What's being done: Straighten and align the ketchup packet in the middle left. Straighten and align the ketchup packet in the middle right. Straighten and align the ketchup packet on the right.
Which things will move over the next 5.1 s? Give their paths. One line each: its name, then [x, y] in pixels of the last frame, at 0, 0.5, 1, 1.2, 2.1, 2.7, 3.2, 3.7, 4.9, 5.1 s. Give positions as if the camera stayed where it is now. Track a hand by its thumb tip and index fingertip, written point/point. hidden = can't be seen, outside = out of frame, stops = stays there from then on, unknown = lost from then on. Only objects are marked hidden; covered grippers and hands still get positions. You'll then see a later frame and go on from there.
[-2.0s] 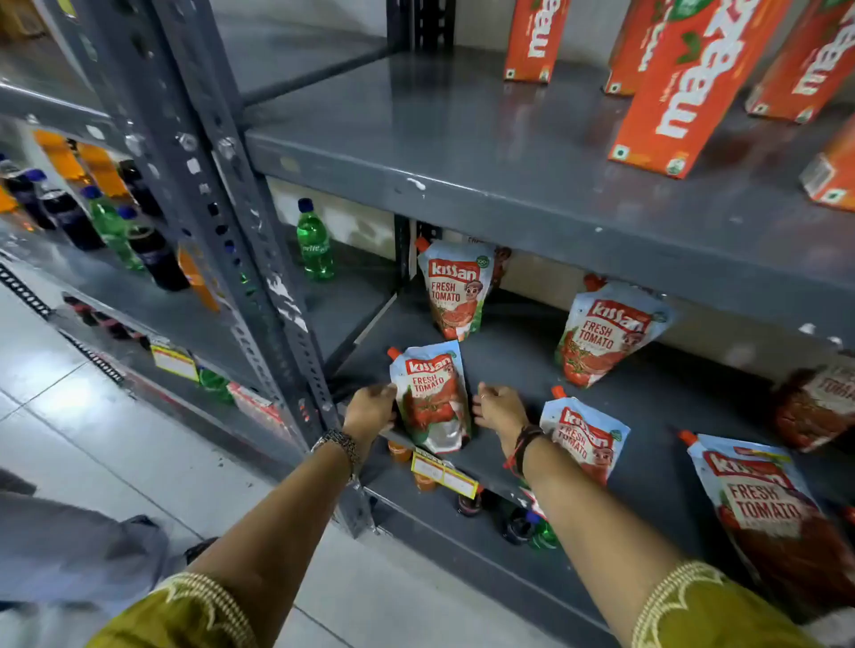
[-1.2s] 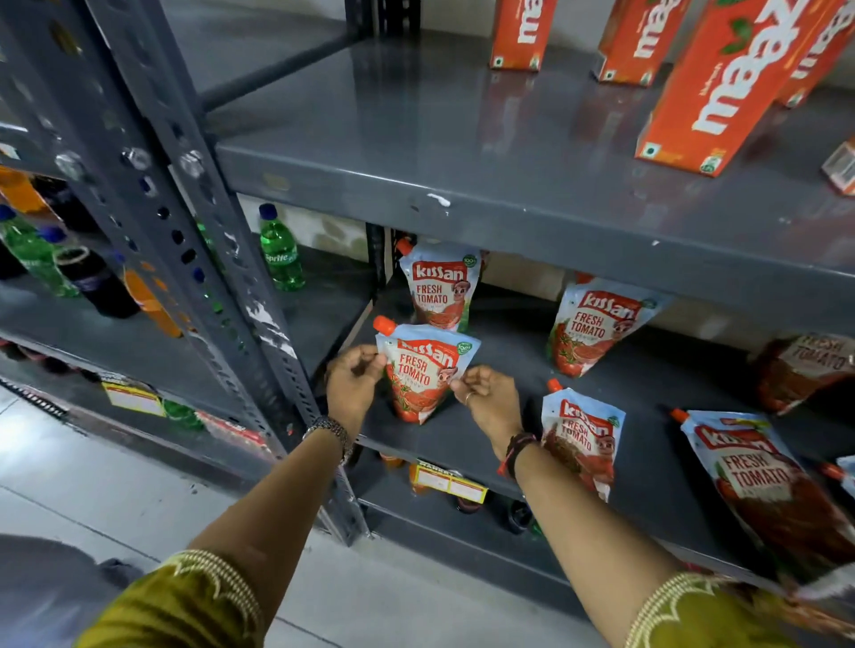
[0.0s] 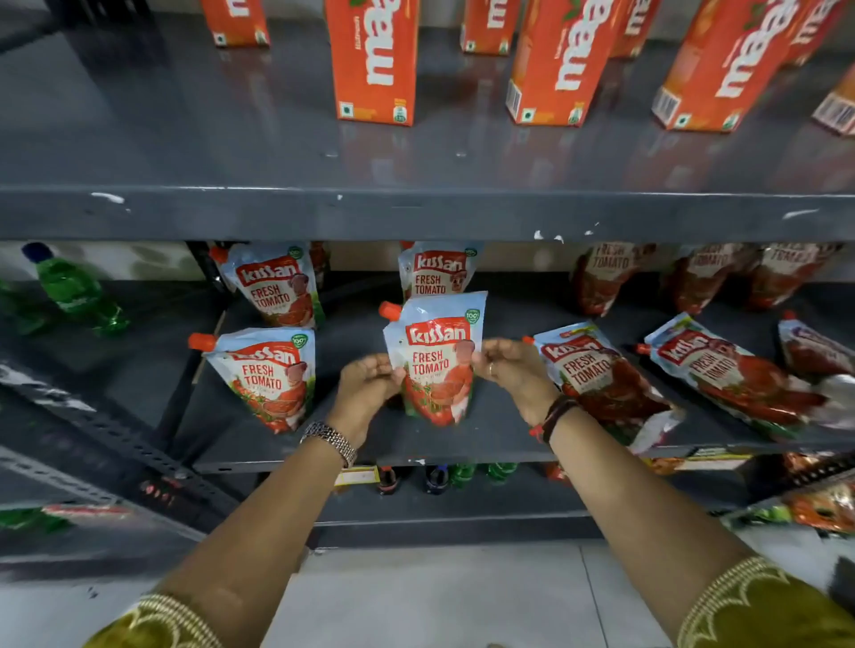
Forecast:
small Kissan ketchup pouch: [436, 358] [433, 366] [418, 372] stops
large Kissan ketchup pouch: [604, 383] [604, 383] [604, 383] [604, 383] [606, 346] [623, 352] stops
large Kissan ketchup pouch: [728, 373] [728, 373] [728, 373] [728, 373] [728, 373] [728, 373] [736, 380] [772, 324] [804, 351] [804, 351]
left hand: [402, 374]/[404, 364] [396, 376]/[396, 367] [463, 432]/[454, 422] [565, 402]/[553, 399] [570, 356]/[567, 342] [582, 414]/[579, 409] [724, 384]/[702, 385] [734, 338]/[719, 320] [845, 363]/outside [822, 351]/[804, 355]
right hand: [471, 358]/[465, 357] [482, 363]/[479, 352] [661, 366]/[652, 368] [654, 369]/[662, 381] [640, 352]/[658, 345] [764, 356]/[750, 345] [759, 355]/[750, 349] [782, 350]/[780, 341] outside outside/[852, 388]

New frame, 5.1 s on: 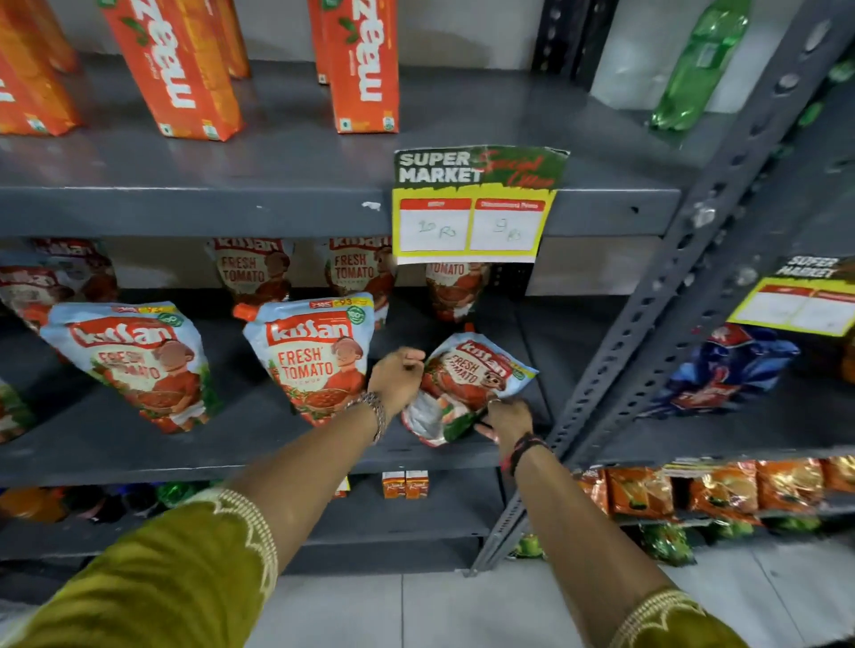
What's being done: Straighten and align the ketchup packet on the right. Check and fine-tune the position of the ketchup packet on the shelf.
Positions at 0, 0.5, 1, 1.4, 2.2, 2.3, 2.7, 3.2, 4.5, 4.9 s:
large Kissan ketchup pouch: [138, 365] [138, 365] [138, 365] [138, 365] [138, 365] [138, 365] [138, 365] [138, 365] [155, 362] [212, 356]
large Kissan ketchup pouch: [314, 358] [314, 358] [314, 358] [314, 358] [314, 358] [314, 358] [314, 358] [327, 357] [355, 353] [355, 353]
large Kissan ketchup pouch: [462, 387] [471, 374] [447, 362] [445, 358] [473, 351] [478, 355] stops
left hand: [417, 362]/[420, 367] [443, 378]/[437, 361] [402, 377]/[395, 356] [418, 386]/[405, 379] [435, 375]/[428, 368] [411, 386]/[405, 380] [249, 395]/[259, 403] [264, 349]/[308, 354] [71, 339]/[137, 350] [140, 331]/[194, 344]
right hand: [491, 398]/[489, 400] [502, 394]/[500, 386] [479, 371]/[482, 350] [465, 379]/[476, 355] [498, 373]/[514, 356] [507, 384]/[520, 370] [412, 398]/[405, 378] [377, 365]/[367, 359] [194, 386]/[206, 358] [255, 380]/[260, 360]

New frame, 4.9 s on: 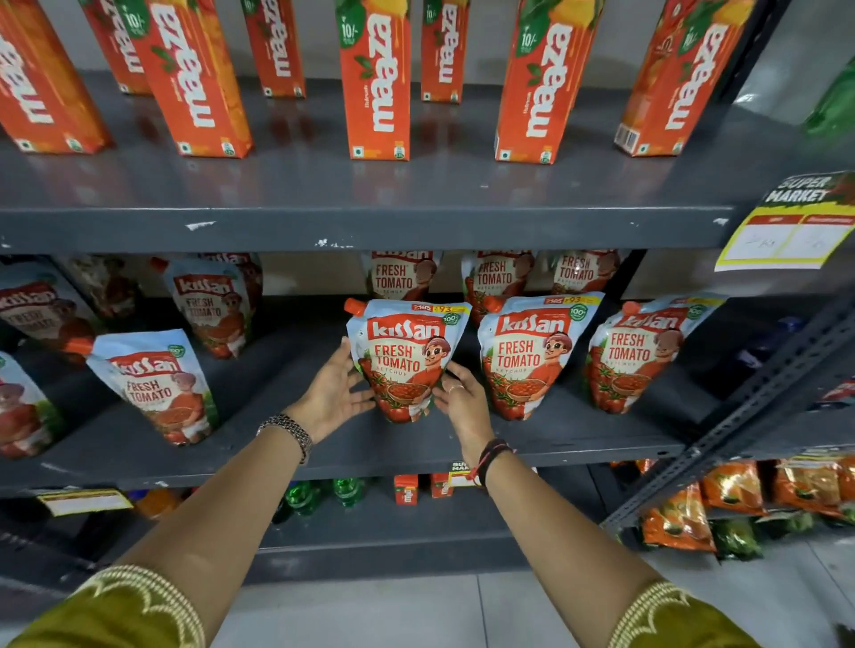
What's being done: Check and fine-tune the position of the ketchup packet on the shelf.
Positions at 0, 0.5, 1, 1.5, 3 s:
small Kissan ketchup pouch: [16, 412] [16, 412] [16, 412] [16, 412] [15, 389]
small Kissan ketchup pouch: [156, 386] [156, 386] [159, 384] [195, 377] [191, 374]
left hand: [352, 335]/[380, 348] [211, 434]/[218, 434] [82, 370]/[132, 371] [115, 371]/[169, 373] outside
right hand: [446, 380]/[440, 362] [369, 432]/[359, 423] [171, 401]/[181, 380] [215, 399]/[227, 370] [35, 413]/[47, 384]

